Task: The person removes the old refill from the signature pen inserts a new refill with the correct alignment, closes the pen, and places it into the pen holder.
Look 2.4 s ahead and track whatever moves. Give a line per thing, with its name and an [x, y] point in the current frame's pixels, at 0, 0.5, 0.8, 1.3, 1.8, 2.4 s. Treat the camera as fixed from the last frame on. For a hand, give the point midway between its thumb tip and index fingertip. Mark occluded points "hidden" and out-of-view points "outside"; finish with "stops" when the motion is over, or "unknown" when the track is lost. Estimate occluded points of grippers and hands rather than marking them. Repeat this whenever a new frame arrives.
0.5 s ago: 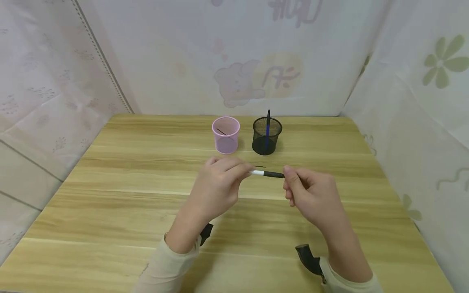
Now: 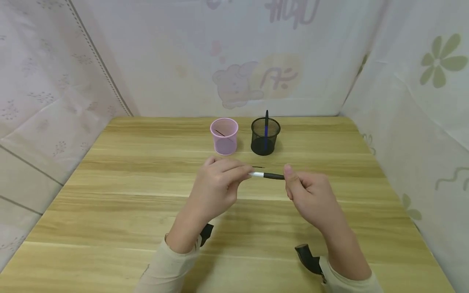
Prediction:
left hand: [260, 173] [257, 170] [261, 174] [257, 176] [263, 179] [238, 174]
right hand: [292, 183] [290, 181] [290, 180] [279, 183] [282, 191] [280, 188]

